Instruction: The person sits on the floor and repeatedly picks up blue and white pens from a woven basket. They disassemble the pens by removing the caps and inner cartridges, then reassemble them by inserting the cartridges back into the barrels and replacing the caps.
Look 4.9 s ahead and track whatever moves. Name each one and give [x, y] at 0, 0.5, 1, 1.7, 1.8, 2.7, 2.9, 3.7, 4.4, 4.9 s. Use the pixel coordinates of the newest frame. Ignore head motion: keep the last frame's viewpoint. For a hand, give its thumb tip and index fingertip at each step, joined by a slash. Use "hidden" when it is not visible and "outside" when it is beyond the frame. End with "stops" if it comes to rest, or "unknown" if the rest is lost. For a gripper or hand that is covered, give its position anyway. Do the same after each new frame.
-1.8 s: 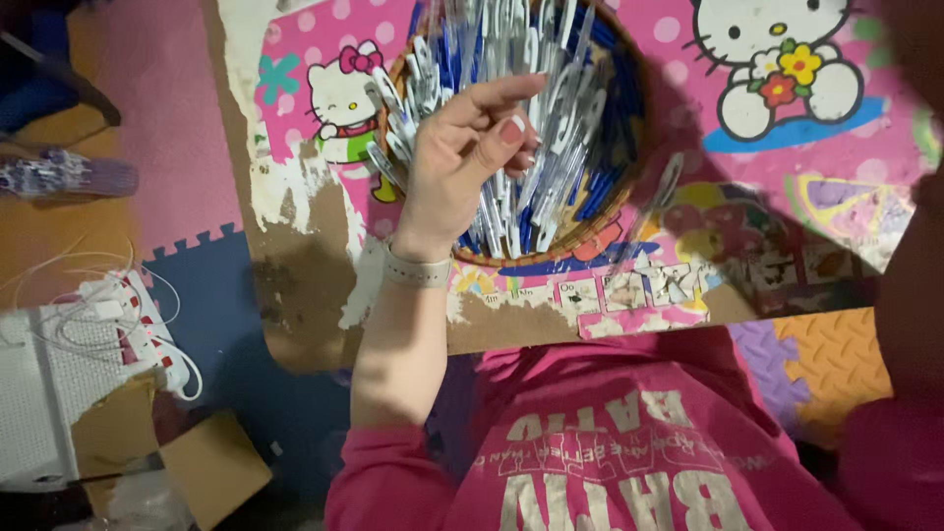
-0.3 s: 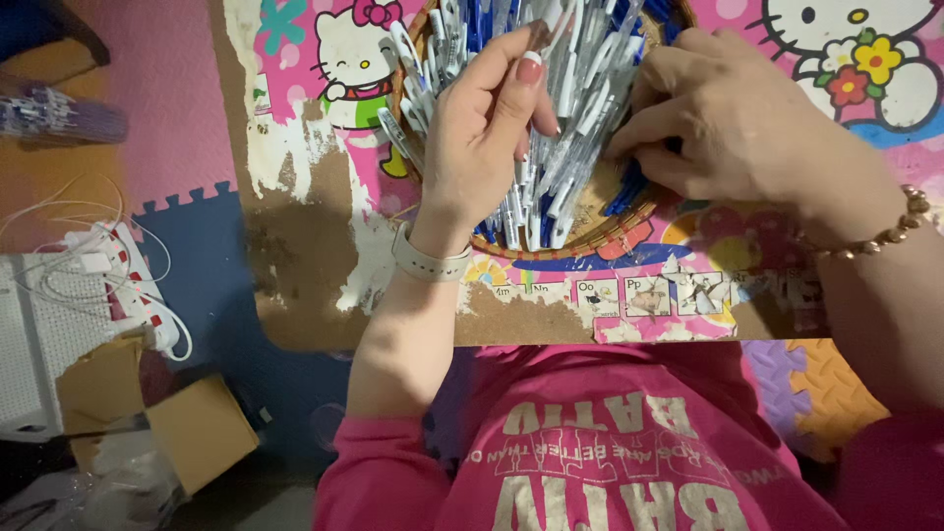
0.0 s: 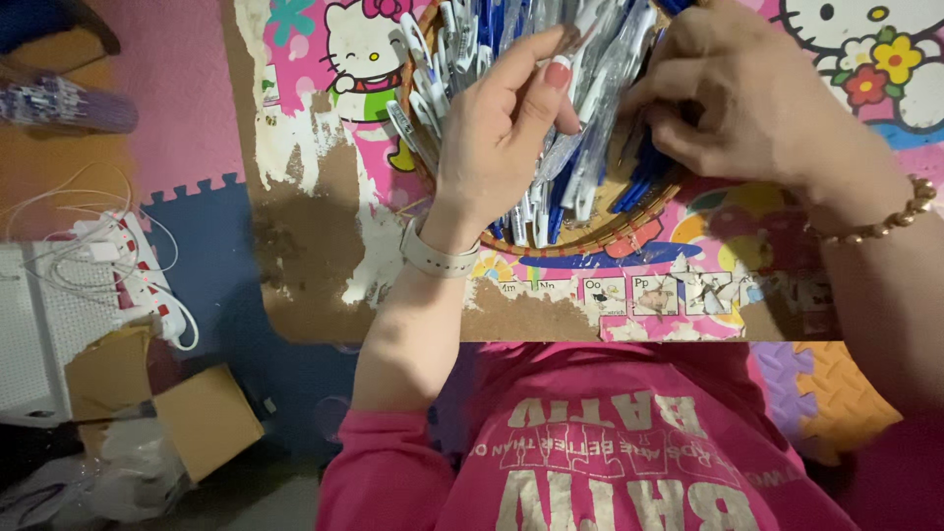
clear pen barrel with white clip: [580, 40] [569, 34] [561, 38] [578, 35] [587, 39] [588, 74] [594, 63] [617, 83] [596, 58] [546, 31]
left hand: [560, 75]/[575, 32] [547, 70]/[571, 34] [546, 70]/[570, 35] [559, 78]/[570, 35] [565, 86]/[572, 38] [588, 97]/[590, 49] [579, 89]/[588, 46] [597, 109]/[611, 65] [578, 93]/[587, 44] [544, 67]/[541, 12]
right hand: [653, 118]/[625, 107] [595, 170]/[591, 159] [609, 231]/[604, 219] [603, 172]/[601, 159] [617, 144]/[602, 124] [626, 82]/[629, 74] outside [704, 21]/[721, 22] [714, 0]/outside [669, 31]/[667, 12]

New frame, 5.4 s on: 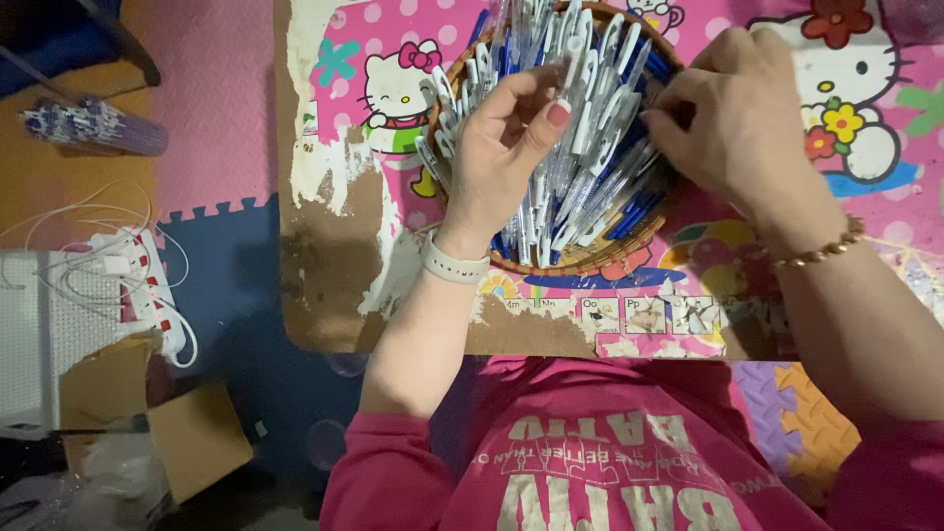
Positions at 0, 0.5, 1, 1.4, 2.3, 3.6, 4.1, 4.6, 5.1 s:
clear pen barrel with white clip: [568, 84] [571, 84] [572, 78] [574, 87] [564, 78] [604, 114] [608, 119] [621, 152] [619, 149]
thin blue ink refill: hidden hidden hidden hidden hidden [738, 70] [744, 68] [673, 106] hidden
left hand: [564, 114]/[563, 72] [570, 115]/[566, 75] [566, 116]/[564, 79] [570, 121]/[571, 85] [560, 112]/[559, 70] [595, 139]/[603, 99] [601, 143]/[608, 104] [612, 182]/[622, 141] [612, 178]/[623, 140]
right hand: [650, 101]/[667, 101] [646, 104]/[663, 107] [649, 112]/[660, 106] [634, 102]/[675, 98] [651, 88]/[662, 92] [866, 22]/[836, 37] [869, 24]/[831, 34] [698, 83]/[733, 59] [673, 95]/[686, 88]

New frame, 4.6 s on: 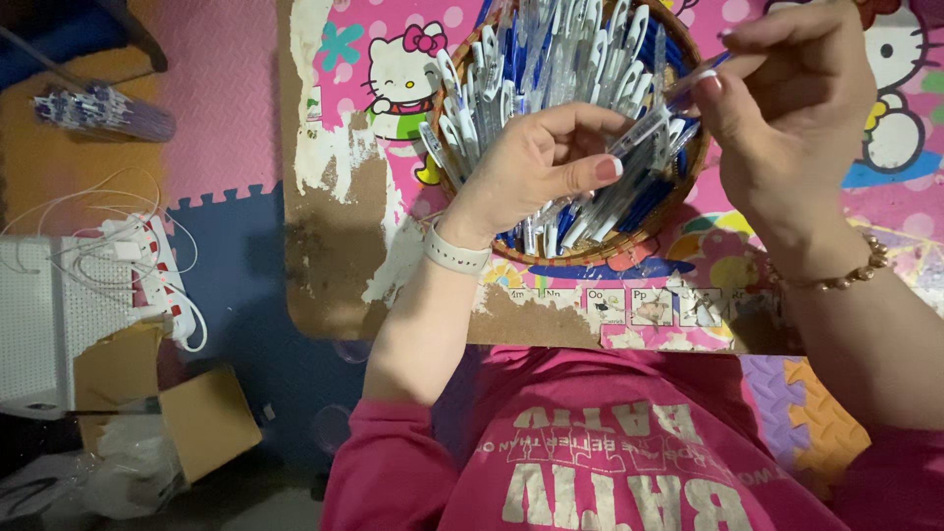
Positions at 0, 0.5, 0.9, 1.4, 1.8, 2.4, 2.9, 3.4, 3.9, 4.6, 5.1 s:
clear pen barrel with white clip: [627, 142] [624, 139] [623, 126] [575, 85] [573, 83] [580, 84] [602, 110] [625, 137] stops
blue pen plunger piece: hidden hidden hidden hidden hidden hidden [706, 74] [717, 73] [710, 73] [735, 46] [728, 91]
left hand: [616, 173]/[629, 131] [617, 169]/[629, 130] [609, 162]/[627, 118] [565, 118]/[576, 73] [565, 113]/[576, 67] [573, 112]/[585, 70] [592, 139]/[608, 104] [614, 161]/[628, 123] stops
right hand: [708, 70]/[746, 45] [682, 83]/[696, 75] [702, 83]/[681, 78] [661, 119]/[663, 109] [636, 127]/[634, 141] [611, 149]/[608, 149] [714, 60]/[737, 47] [758, 51]/[772, 40] [735, 68]/[734, 30] [749, 62]/[736, 36] [709, 86]/[714, 85]

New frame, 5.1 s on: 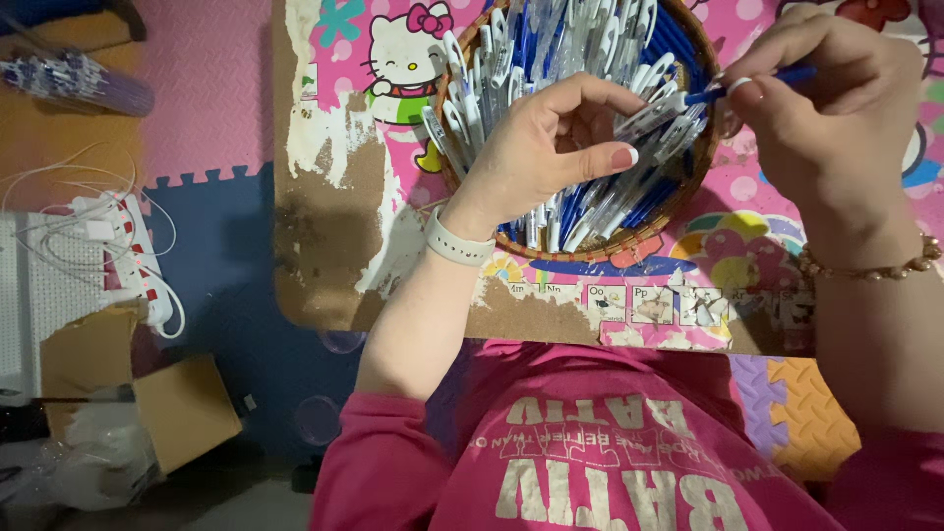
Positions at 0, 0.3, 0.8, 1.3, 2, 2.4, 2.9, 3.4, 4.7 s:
clear pen barrel with white clip: [639, 125] [640, 125] [640, 122] [643, 125] [645, 129] [642, 130] [636, 126] [646, 127] [645, 144]
blue pen plunger piece: [749, 86] [738, 69] [731, 52] [720, 60] [703, 76] [690, 84] hidden hidden hidden
left hand: [635, 157]/[639, 114] [640, 155]/[637, 119] [624, 146]/[651, 107] [630, 151]/[653, 105] [633, 155]/[654, 112] [631, 154]/[654, 109] [626, 150]/[645, 98] [633, 163]/[651, 99] [630, 172]/[647, 137]
right hand: [731, 79]/[734, 79] [720, 84]/[708, 60] [715, 63]/[744, 24] [721, 61]/[759, 35] [734, 56]/[749, 46] [708, 71]/[719, 70] [692, 75]/[690, 87] [715, 76]/[713, 73] [697, 94]/[710, 103]

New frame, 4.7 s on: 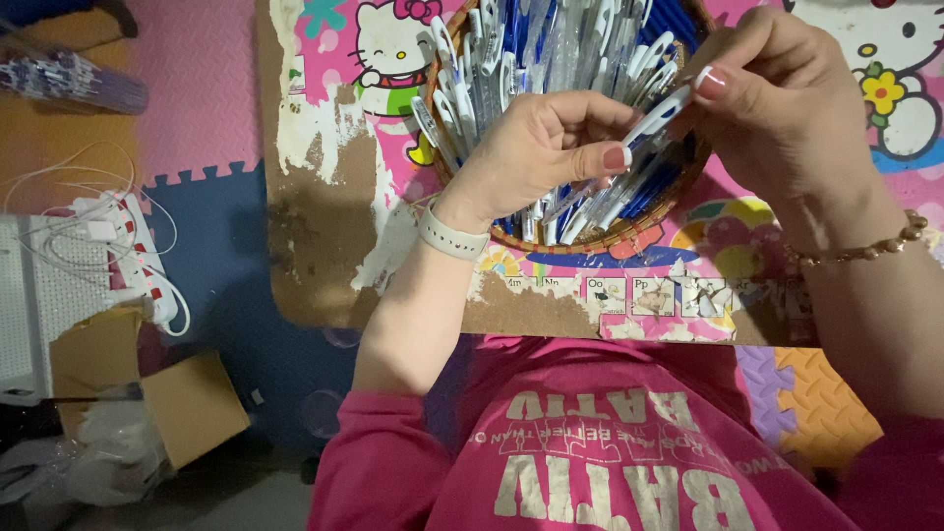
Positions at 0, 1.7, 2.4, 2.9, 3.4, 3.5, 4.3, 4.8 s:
clear pen barrel with white clip: hidden hidden [632, 67] [549, 20] [572, 29] [568, 28] [549, 22] [557, 27]
left hand: [627, 163]/[644, 125] [582, 75]/[588, 31] [602, 102]/[615, 41] [564, 58]/[576, 27] [576, 61]/[584, 39] [573, 58]/[581, 33] [548, 46]/[553, 43] [554, 49]/[556, 43]

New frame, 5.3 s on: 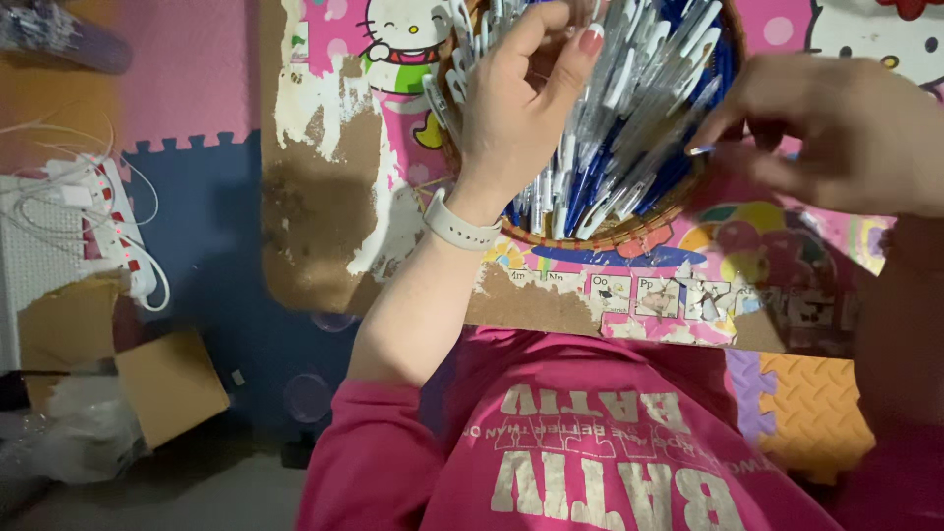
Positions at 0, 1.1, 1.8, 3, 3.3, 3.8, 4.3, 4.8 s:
clear pen barrel with white clip: [594, 18] [605, 20] [644, 51] [664, 96] [665, 91] [664, 91] [666, 62] [651, 57]
thin blue ink refill: hidden hidden hidden hidden hidden hidden [768, 15] [747, 24]
left hand: [589, 41]/[594, 34] [602, 50]/[604, 29] [633, 94]/[626, 83] [649, 126]/[649, 104] [647, 126]/[646, 102] [645, 122]/[654, 94] [640, 106]/[653, 48] [631, 101]/[641, 51]
right hand: [719, 152]/[694, 140] [669, 167]/[669, 151] [669, 89]/[676, 76] [759, 20]/[772, 9] [751, 32]/[758, 22] [761, 46]/[734, 25] [736, 69]/outside [763, 12]/[768, 8]

